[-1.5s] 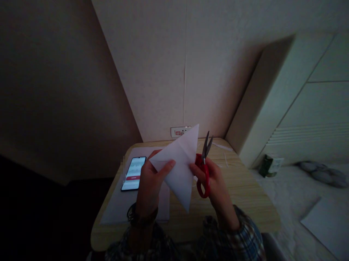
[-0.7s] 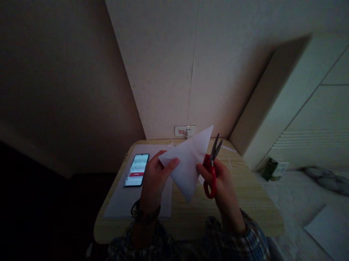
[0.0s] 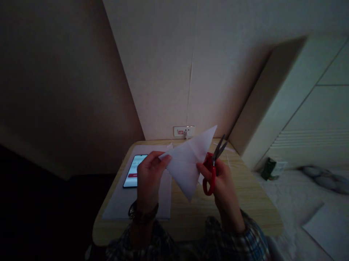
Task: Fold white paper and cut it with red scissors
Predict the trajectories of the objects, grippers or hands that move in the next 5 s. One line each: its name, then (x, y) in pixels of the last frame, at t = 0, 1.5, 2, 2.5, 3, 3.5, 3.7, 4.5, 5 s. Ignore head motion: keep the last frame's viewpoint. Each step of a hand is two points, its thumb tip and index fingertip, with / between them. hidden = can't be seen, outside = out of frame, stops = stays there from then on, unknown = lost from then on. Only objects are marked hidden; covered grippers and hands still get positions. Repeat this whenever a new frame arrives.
folded white paper triangle: (189, 160) (187, 155) (193, 161) (187, 170) (169, 157) (178, 162) (181, 165) (176, 161) (178, 172)
red-handled scissors: (213, 162) (215, 163) (214, 164) (206, 167) (217, 163) (208, 162) (206, 160) (207, 159) (221, 151)
left hand: (171, 155)/(168, 156) (163, 152)/(162, 157) (174, 157)/(173, 155) (183, 172)/(184, 167) (167, 159)/(163, 153) (174, 163)/(171, 156) (178, 165)/(175, 158) (171, 162)/(169, 157) (173, 170)/(173, 157)
right hand: (198, 163)/(202, 165) (195, 166)/(201, 162) (198, 164)/(202, 165) (192, 170)/(196, 171) (201, 167)/(203, 166) (193, 167)/(195, 167) (190, 165)/(193, 163) (189, 161)/(194, 161) (207, 149)/(203, 144)

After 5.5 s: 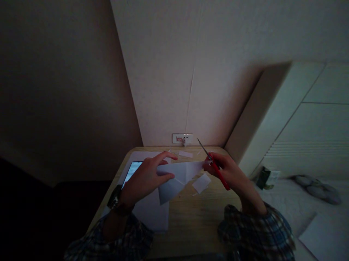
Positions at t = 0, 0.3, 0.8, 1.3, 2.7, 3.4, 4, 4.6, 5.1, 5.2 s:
folded white paper triangle: (177, 178) (176, 169) (169, 159) (167, 158) (160, 156) (162, 157) (161, 156) (166, 162) (172, 167) (173, 167)
red-handled scissors: (213, 163) (223, 155) (202, 178) (205, 176) (196, 193) (196, 197) (201, 188) (205, 190) (199, 192) (196, 196)
left hand: (174, 174)/(177, 160) (172, 167)/(169, 161) (164, 159)/(156, 153) (147, 161)/(148, 153) (171, 170)/(162, 166) (178, 176)/(169, 174) (178, 173)/(164, 156) (164, 165)/(154, 154) (172, 168)/(167, 166) (174, 169)/(170, 168)
right hand: (202, 166)/(206, 171) (207, 157)/(208, 161) (188, 186)/(189, 185) (187, 178)/(195, 183) (200, 197)/(180, 205) (195, 204)/(182, 205) (193, 197)/(189, 199) (185, 199)/(196, 203) (198, 196)/(190, 202) (194, 199)/(185, 203)

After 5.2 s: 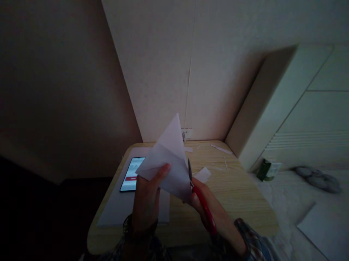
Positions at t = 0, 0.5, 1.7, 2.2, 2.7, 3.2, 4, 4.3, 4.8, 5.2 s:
folded white paper triangle: (170, 161) (173, 163) (180, 168) (187, 167) (190, 167) (193, 168) (168, 162) (173, 154) (176, 157) (161, 156)
red-handled scissors: (194, 188) (200, 181) (210, 171) (216, 168) (220, 169) (222, 168) (231, 166) (215, 170) (203, 177) (230, 161)
left hand: (171, 163)/(167, 162) (173, 164)/(167, 157) (181, 168)/(173, 156) (172, 165)/(170, 168) (167, 164)/(173, 171) (166, 169)/(168, 179) (164, 160)/(159, 155) (164, 158)/(156, 149) (184, 162)/(175, 152) (166, 161)/(163, 161)
right hand: (192, 192)/(184, 196) (190, 184)/(189, 190) (190, 169)/(196, 172) (196, 167)/(202, 171) (199, 167)/(205, 170) (201, 167)/(207, 170) (212, 166)/(212, 167) (200, 169)/(199, 167) (185, 173)/(187, 175) (219, 163)/(209, 162)

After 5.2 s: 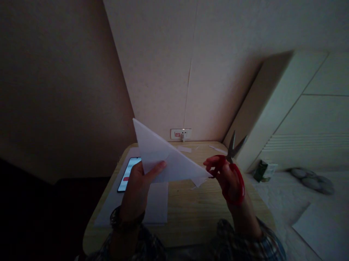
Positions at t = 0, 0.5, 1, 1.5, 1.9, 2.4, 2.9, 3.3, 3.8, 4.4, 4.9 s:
folded white paper triangle: (161, 157) (172, 170) (182, 175) (186, 170) (190, 166) (188, 171) (181, 172) (180, 181) (172, 178) (173, 186) (176, 188)
red-handled scissors: (230, 162) (215, 175) (208, 170) (213, 168) (216, 169) (215, 170) (209, 172) (205, 178) (191, 177) (196, 182) (199, 183)
left hand: (166, 161)/(163, 161) (173, 169)/(170, 170) (177, 174)/(176, 174) (170, 165)/(168, 166) (165, 163)/(167, 163) (169, 166)/(168, 161) (172, 170)/(168, 162) (179, 172)/(176, 167) (173, 170)/(171, 158) (171, 167)/(172, 160) (176, 158)/(173, 157)
right hand: (219, 164)/(209, 163) (198, 180)/(200, 182) (191, 173)/(198, 176) (196, 168)/(202, 173) (198, 167)/(206, 175) (196, 170)/(202, 174) (191, 172)/(198, 175) (189, 176)/(195, 180) (181, 176)/(187, 180) (184, 181)/(191, 186) (189, 184)/(195, 188)

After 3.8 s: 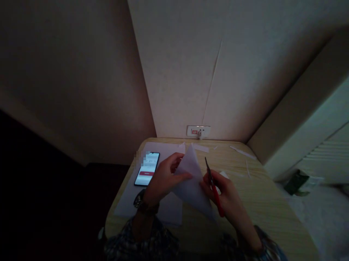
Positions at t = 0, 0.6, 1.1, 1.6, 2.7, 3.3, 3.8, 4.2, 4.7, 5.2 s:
folded white paper triangle: (191, 183) (193, 194) (197, 198) (195, 198) (201, 190) (201, 189) (201, 186) (200, 178) (201, 186) (197, 185)
red-handled scissors: (213, 186) (219, 193) (223, 195) (222, 196) (230, 192) (231, 191) (230, 189) (258, 184) (225, 181) (212, 182)
left hand: (193, 175)/(191, 160) (192, 173)/(193, 165) (198, 164)/(194, 162) (197, 159)/(194, 159) (194, 169)/(191, 172) (192, 170)/(189, 171) (189, 171)/(186, 175) (188, 173)/(189, 176) (195, 176)/(196, 179) (198, 178)/(201, 181)
right hand: (201, 182)/(208, 187) (206, 189)/(214, 196) (211, 193)/(218, 199) (209, 195)/(218, 201) (213, 187)/(217, 192) (215, 185)/(218, 189) (212, 182)/(215, 187) (233, 174)/(235, 165) (225, 184)/(223, 186) (216, 188)/(210, 183)

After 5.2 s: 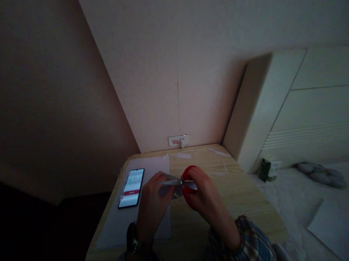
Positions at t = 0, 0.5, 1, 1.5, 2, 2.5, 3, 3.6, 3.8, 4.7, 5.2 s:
folded white paper triangle: (173, 189) (174, 188) (169, 188) (179, 184) (174, 186) (178, 182) (178, 185) (176, 187) (177, 189) (183, 191) (179, 185)
red-handled scissors: (185, 183) (194, 179) (217, 175) (208, 176) (202, 182) (206, 180) (204, 180) (201, 182) (202, 182) (207, 182) (205, 179)
left hand: (173, 183)/(176, 185) (168, 182)/(169, 186) (158, 176)/(156, 178) (171, 181)/(166, 176) (166, 177)/(162, 177) (157, 176)/(159, 180) (160, 181)/(160, 177) (167, 189)/(167, 183) (164, 189)/(165, 184) (161, 191)/(164, 185) (163, 182)/(161, 173)
right hand: (190, 188)/(183, 184) (196, 184)/(191, 181) (201, 175)/(200, 173) (191, 176)/(197, 180) (185, 185)/(191, 185) (187, 181)/(196, 184) (186, 181)/(193, 184) (184, 187)/(191, 187) (184, 186)/(192, 187) (189, 186)/(196, 186) (187, 182)/(194, 184)

